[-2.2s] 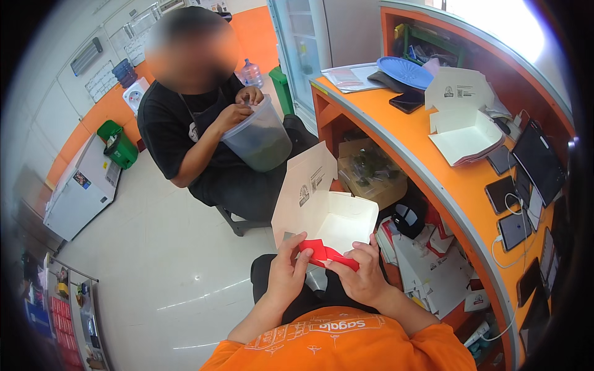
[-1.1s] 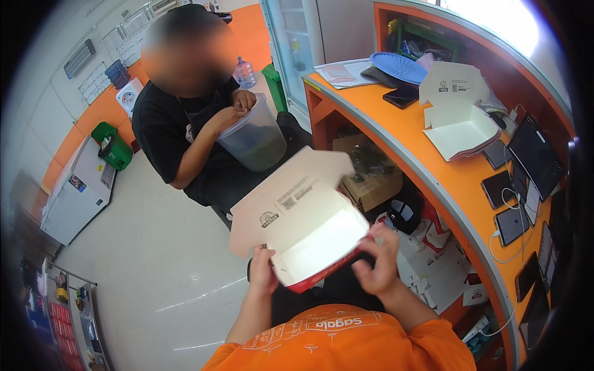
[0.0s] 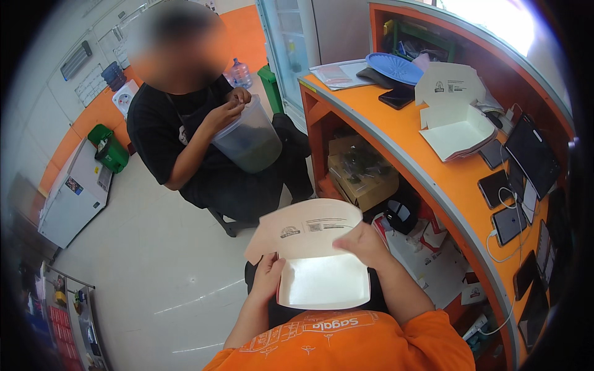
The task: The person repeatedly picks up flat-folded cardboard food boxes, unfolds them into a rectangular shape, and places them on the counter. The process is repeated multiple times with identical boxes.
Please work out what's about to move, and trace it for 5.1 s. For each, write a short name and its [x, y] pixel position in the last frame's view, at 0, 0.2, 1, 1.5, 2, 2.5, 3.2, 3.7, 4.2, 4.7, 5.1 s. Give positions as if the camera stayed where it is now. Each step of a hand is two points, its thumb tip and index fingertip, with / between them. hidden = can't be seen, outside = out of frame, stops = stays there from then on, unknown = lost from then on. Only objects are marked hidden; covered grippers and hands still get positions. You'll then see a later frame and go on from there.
red and white cardboard food box: [314, 257] [324, 256] [319, 267] [335, 263] [344, 264] [346, 267] [347, 273] [347, 277] [349, 273] [351, 280] [352, 275]
left hand: [281, 259]/[284, 250] [261, 253]/[280, 240] [287, 247]/[282, 240] [295, 250]/[293, 240] [306, 251]/[305, 240] [308, 252]/[314, 248] [324, 252]/[321, 251] [336, 260]/[334, 255] [331, 256]/[329, 247] [311, 278]/[316, 268] [320, 279]/[322, 262]
right hand: [336, 246]/[336, 225] [353, 227]/[349, 218] [343, 245]/[341, 231] [356, 241]/[353, 235] [365, 234]/[362, 223] [376, 238]/[372, 240] [379, 250]/[373, 246] [360, 256]/[367, 254] [370, 253]/[374, 248] [391, 285]/[386, 274] [383, 271]/[384, 258]

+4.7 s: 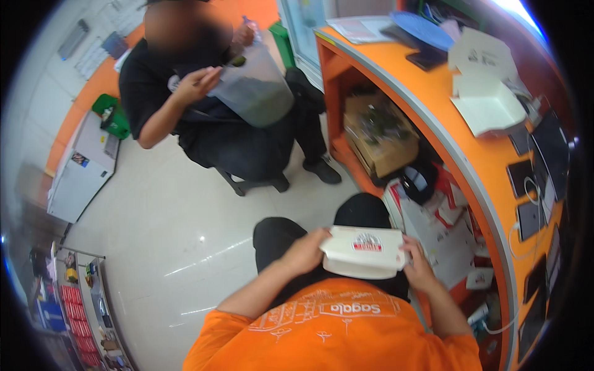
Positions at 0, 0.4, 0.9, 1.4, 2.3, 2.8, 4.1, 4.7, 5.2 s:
red and white cardboard food box: [364, 251] [365, 245] [363, 250] [365, 249] [363, 233] [340, 219] [339, 215] [337, 206] [319, 205]
left hand: [322, 246]/[327, 236] [330, 248]/[333, 229] [329, 247]/[332, 229] [337, 256]/[339, 238] [336, 240]/[330, 215] [303, 255]/[286, 199] [267, 254]/[266, 201] [300, 239]/[273, 195] [306, 226]/[269, 199]
right hand: [404, 260]/[401, 247] [396, 244]/[399, 229] [390, 258]/[398, 236] [388, 264]/[396, 236] [380, 260]/[392, 227] [367, 265]/[388, 211] [375, 267]/[393, 227] [370, 258]/[382, 232] [353, 247]/[367, 218]

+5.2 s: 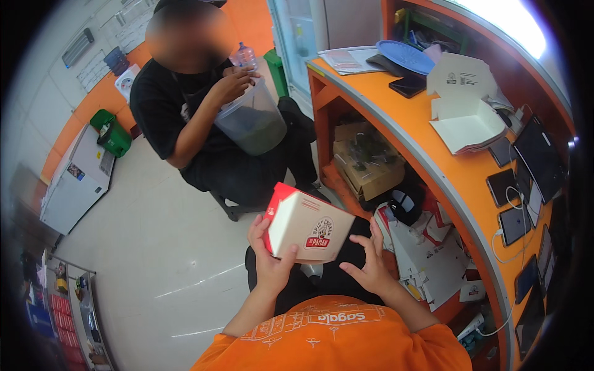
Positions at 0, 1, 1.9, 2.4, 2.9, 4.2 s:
red and white cardboard food box: [308, 225] [364, 233] [330, 239] [414, 186] hidden hidden
left hand: [296, 245]/[263, 220] [350, 267]/[343, 223] [299, 242]/[297, 237] [284, 239]/[298, 241] [290, 244]/[299, 243] [422, 100]/[416, 93]
right hand: [342, 265]/[353, 238] [344, 266]/[373, 229] [357, 250]/[369, 226] [439, 195]/[424, 201] [373, 230]/[361, 211] [470, 76]/[470, 75]

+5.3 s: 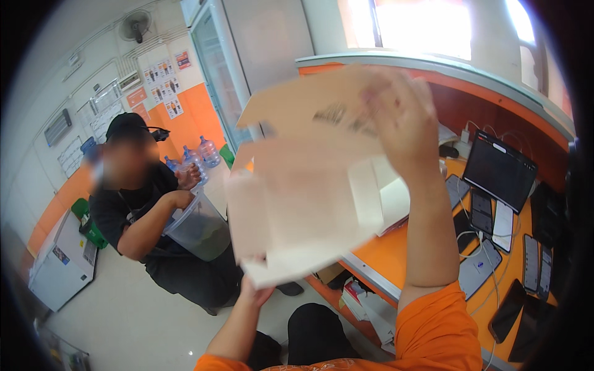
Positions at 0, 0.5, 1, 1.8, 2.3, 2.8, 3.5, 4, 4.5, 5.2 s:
red and white cardboard food box: [316, 181] [272, 311] [251, 330] [245, 356] [255, 359] [261, 356] [259, 350] [249, 347] [244, 339] [270, 354]
left hand: [256, 259]/[271, 249] [274, 338]/[274, 326] [267, 351]/[273, 344] outside outside [269, 363]/[273, 361] [277, 362]/[281, 361] [265, 359]/[272, 355] [260, 356]/[265, 352] [267, 358]/[267, 357]
right hand: [365, 95]/[366, 79] [234, 307]/[206, 292] [275, 360]/[265, 349] outside/[263, 360] [295, 369]/[290, 367] [284, 352]/[288, 345] [283, 355]/[284, 351] [281, 356]/[281, 353] [278, 354]/[274, 350] [292, 345]/[292, 342]

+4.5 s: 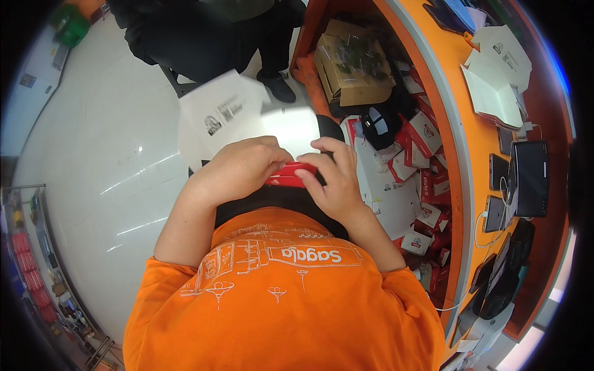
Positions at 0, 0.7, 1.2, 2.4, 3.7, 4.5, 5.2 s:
red and white cardboard food box: [251, 132] [279, 165] [280, 164] [288, 116] [269, 67] [307, 128] [321, 140]
left hand: [273, 166]/[281, 162] [285, 173]/[281, 170] [294, 170]/[294, 167] [254, 132]/[249, 118] [216, 100]/[223, 83] [235, 115]/[232, 99] [221, 104]/[233, 70]
right hand: [303, 171]/[305, 162] [328, 164]/[329, 159] [325, 167]/[327, 161] [327, 172]/[340, 144] [267, 227]/[252, 224] [379, 137]/[366, 94] [386, 107]/[367, 94]

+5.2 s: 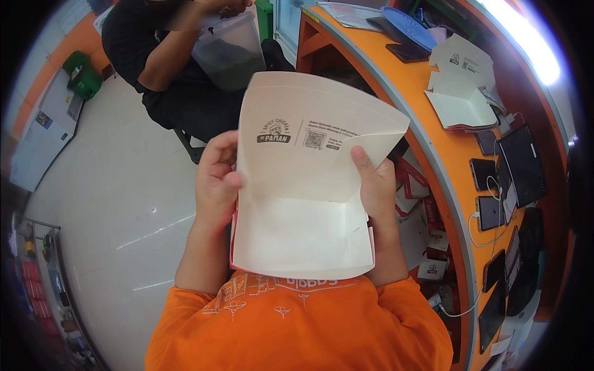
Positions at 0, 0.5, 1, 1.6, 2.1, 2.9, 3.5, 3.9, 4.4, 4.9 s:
red and white cardboard food box: [308, 181] [299, 184] [314, 195] [324, 205] [324, 210] [320, 218] [319, 221] [317, 222] [325, 209] [328, 215]
left hand: [238, 161]/[243, 138] [248, 150]/[253, 135] [276, 167]/[271, 151] [284, 182]/[296, 175] [285, 184]/[295, 180] [310, 200]/[311, 190] [317, 198]/[312, 192] [276, 205]/[287, 200] [287, 213]/[299, 192] [297, 207]/[301, 188]
right hand: [353, 148]/[341, 142] [354, 148]/[345, 144] [346, 168]/[352, 149] [362, 185]/[358, 182] [350, 195]/[344, 181] [347, 192]/[348, 193] [328, 201]/[336, 198] [359, 212]/[351, 204] [353, 210]/[356, 197] [355, 223]/[358, 207]

